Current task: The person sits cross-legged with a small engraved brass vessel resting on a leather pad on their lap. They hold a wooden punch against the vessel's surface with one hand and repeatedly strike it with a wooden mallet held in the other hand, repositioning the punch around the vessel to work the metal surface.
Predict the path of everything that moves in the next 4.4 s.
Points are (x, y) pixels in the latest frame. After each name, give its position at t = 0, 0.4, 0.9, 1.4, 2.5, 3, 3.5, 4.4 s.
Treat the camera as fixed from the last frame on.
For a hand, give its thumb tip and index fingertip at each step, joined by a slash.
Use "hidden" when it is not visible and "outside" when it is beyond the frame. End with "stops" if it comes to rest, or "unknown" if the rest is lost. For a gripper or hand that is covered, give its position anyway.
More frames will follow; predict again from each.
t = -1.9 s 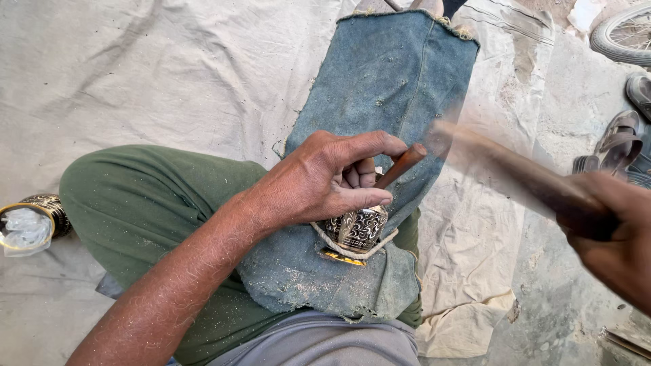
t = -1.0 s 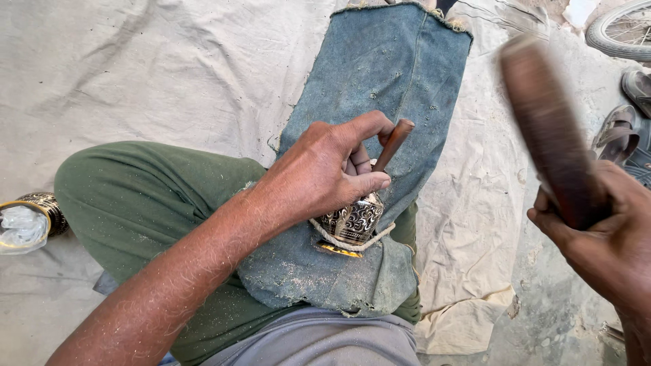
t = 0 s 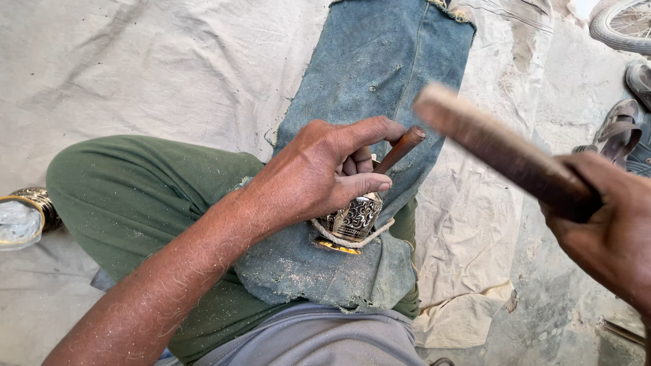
dark wooden mallet stick: (509, 155) (492, 164) (587, 143) (593, 219) (499, 289) (463, 272) (428, 235) (432, 230)
slim wooden-handled punch: (398, 151) (399, 150) (408, 160) (412, 161) (320, 151) (312, 196) (294, 196) (297, 174)
engraved brass vessel: (351, 210) (351, 210) (351, 210) (351, 210) (351, 210) (346, 200) (311, 183) (349, 209)
left hand: (387, 188)/(406, 130) (390, 186)/(412, 128) (388, 195)/(422, 139) (394, 194)/(428, 140) (325, 184)/(321, 132) (323, 237)/(345, 164) (278, 215)/(328, 158) (293, 190)/(300, 166)
right hand: (543, 197)/(542, 183) (525, 218)/(533, 188) (515, 216)/(530, 192) (544, 200)/(580, 182) (445, 276)/(467, 267) (416, 262)/(432, 257) (392, 232)/(396, 230) (414, 228)/(414, 223)

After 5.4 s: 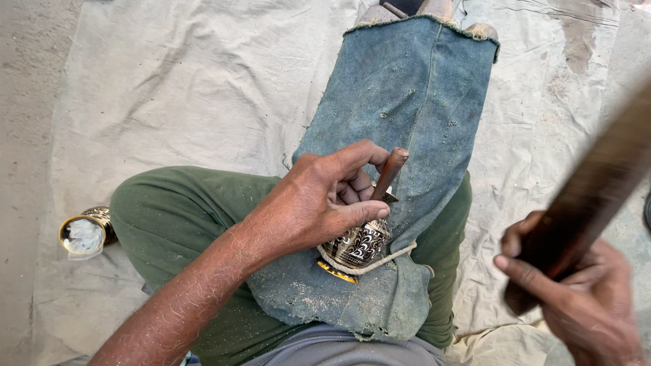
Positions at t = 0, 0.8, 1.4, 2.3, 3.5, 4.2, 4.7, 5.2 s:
dark wooden mallet stick: (590, 198) (549, 165) (540, 150) (581, 153) (524, 162) (631, 128) (601, 124) (577, 131)
slim wooden-handled punch: (388, 175) (401, 181) (393, 175) (397, 180) (399, 176) stops
left hand: (383, 215)/(389, 169) (393, 216)/(412, 156) (383, 213)/(401, 156) (384, 219)/(411, 159) (392, 210)/(401, 157) (389, 210)/(402, 148) (390, 212)/(405, 159) (388, 211)/(408, 152)
right hand: (498, 262)/(515, 233) (564, 227)/(572, 195) (558, 212)/(570, 177) (584, 221)/(594, 192) (557, 215)/(550, 183) (557, 216)/(576, 176) (559, 214)/(561, 180) (566, 214)/(571, 177)

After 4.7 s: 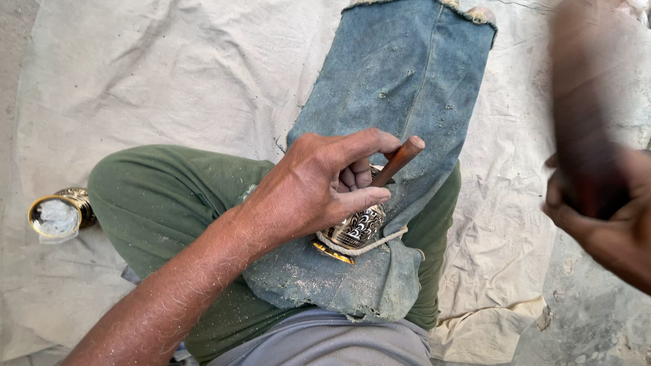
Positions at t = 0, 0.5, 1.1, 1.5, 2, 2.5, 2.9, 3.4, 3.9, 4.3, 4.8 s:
dark wooden mallet stick: (585, 117) (562, 123) (625, 139) (551, 135) (535, 136) (593, 110) (635, 195) (637, 213) (425, 197) (548, 266) (603, 178)
slim wooden-handled punch: (397, 163) (395, 161) (395, 158) (396, 157) (397, 158) (398, 158) (402, 158) (403, 159) (338, 193) (346, 192) (373, 179)
left hand: (385, 198)/(402, 145) (383, 197)/(405, 138) (385, 194)/(404, 136) (383, 194)/(406, 137) (385, 196)/(411, 138) (386, 197)/(412, 138) (386, 196)/(410, 138) (389, 196)/(413, 138) (332, 222)/(336, 173) (349, 224)/(350, 177) (376, 213)/(380, 161)
right hand: (541, 202)/(544, 170) (547, 203)/(554, 167) (550, 203)/(568, 167) (558, 209)/(565, 179) (558, 203)/(566, 171) (567, 206)/(575, 174) (567, 196)/(585, 161) (570, 204)/(589, 175) (389, 265)/(398, 229) (428, 273)/(456, 251) (523, 253)/(544, 231)

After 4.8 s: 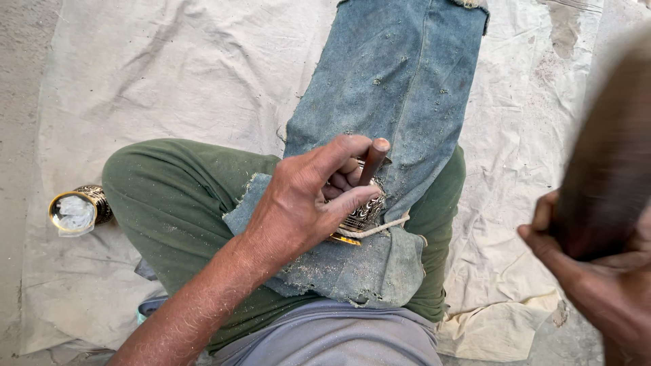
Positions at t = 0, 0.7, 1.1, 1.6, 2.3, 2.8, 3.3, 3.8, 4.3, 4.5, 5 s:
dark wooden mallet stick: (605, 158) (547, 128) (567, 119) (531, 183) (594, 151) (564, 167) (547, 166) (557, 178) outside outside (567, 157)
slim wooden-handled punch: (371, 165) (394, 177) (394, 177) (397, 175) (395, 174) (395, 170) (394, 171) (396, 174) (396, 178) (387, 173) (393, 165)
left hand: (375, 198)/(377, 146) (384, 205)/(394, 155) (383, 208)/(397, 159) (386, 202)/(399, 154) (389, 205)/(400, 153) (386, 202)/(397, 149) (386, 201)/(397, 149) (386, 200)/(398, 149) (384, 205)/(402, 156) (385, 202)/(396, 154) (385, 198)/(390, 145)
right hand: (528, 238)/(548, 214) (567, 174)/(568, 154) (547, 191)/(552, 162) (563, 211)/(576, 181) (573, 214)/(587, 192) (588, 218)/(597, 213) (589, 222)/(602, 205) (605, 214)/(610, 200) (590, 217)/(602, 196) (595, 223)/(619, 206) (602, 207)/(604, 203)

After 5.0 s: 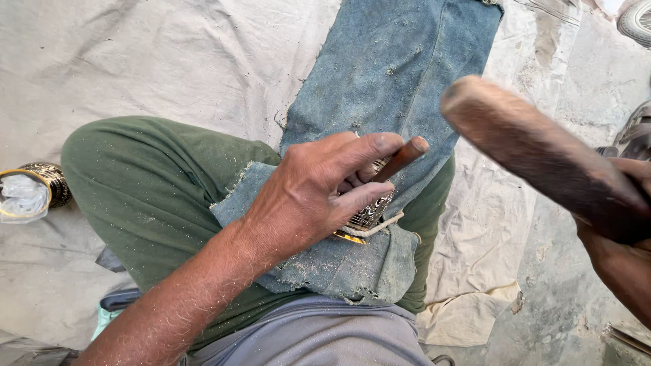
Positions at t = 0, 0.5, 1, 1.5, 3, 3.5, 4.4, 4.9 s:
dark wooden mallet stick: (544, 161) (556, 166) (541, 168) (553, 183) (555, 157) (636, 127) (547, 239) (554, 139)
slim wooden-handled punch: (399, 162) (401, 168) (403, 167) (406, 166) (406, 158) (407, 162) (395, 135) (402, 154)
left hand: (387, 195)/(398, 141) (389, 197)/(403, 146) (392, 198)/(407, 144) (392, 197)/(408, 144) (394, 193)/(416, 137) (393, 191)/(414, 135) (393, 171)/(399, 121) (387, 188)/(414, 134)
right hand: (571, 209)/(572, 205) (575, 203)/(581, 192) (570, 211)/(582, 192) (589, 227)/(599, 215) (577, 212)/(593, 211) (586, 213)/(597, 193) (408, 248)/(438, 224) (513, 216)/(531, 192)

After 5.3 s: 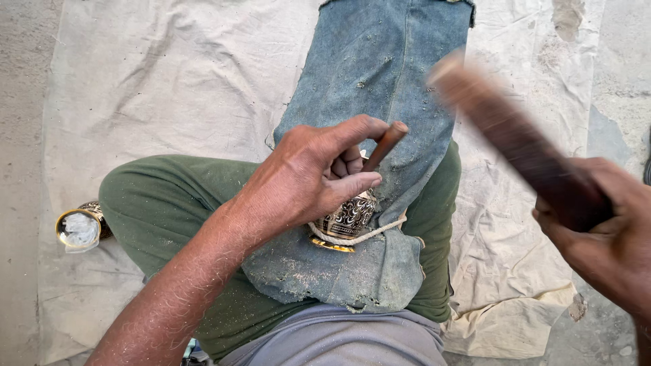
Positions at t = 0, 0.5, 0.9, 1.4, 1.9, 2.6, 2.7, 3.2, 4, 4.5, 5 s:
dark wooden mallet stick: (521, 144) (531, 105) (584, 105) (535, 104) (607, 106) (587, 123) (635, 107) (640, 221) (625, 82) (553, 137) outside
slim wooden-handled punch: (384, 148) (384, 147) (391, 152) (391, 150) (393, 148) (397, 149) (400, 150) (379, 156) (380, 155) (386, 156) (366, 159)
left hand: (378, 185)/(388, 131) (377, 183)/(387, 129) (379, 188)/(392, 133) (381, 185)/(396, 128) (382, 184)/(397, 128) (388, 186)/(404, 127) (387, 186)/(402, 127) (379, 190)/(386, 141) (376, 191)/(390, 135) (378, 191)/(391, 137) (361, 194)/(375, 143)
right hand: (537, 214)/(545, 189) (524, 195)/(529, 163) (519, 169)/(532, 129) (534, 205)/(538, 175) (546, 196)/(548, 168) (570, 208)/(590, 193) (578, 212)/(591, 213) (588, 217)/(611, 196) (605, 195)/(621, 168) (589, 195)/(597, 170) (556, 190)/(590, 155)

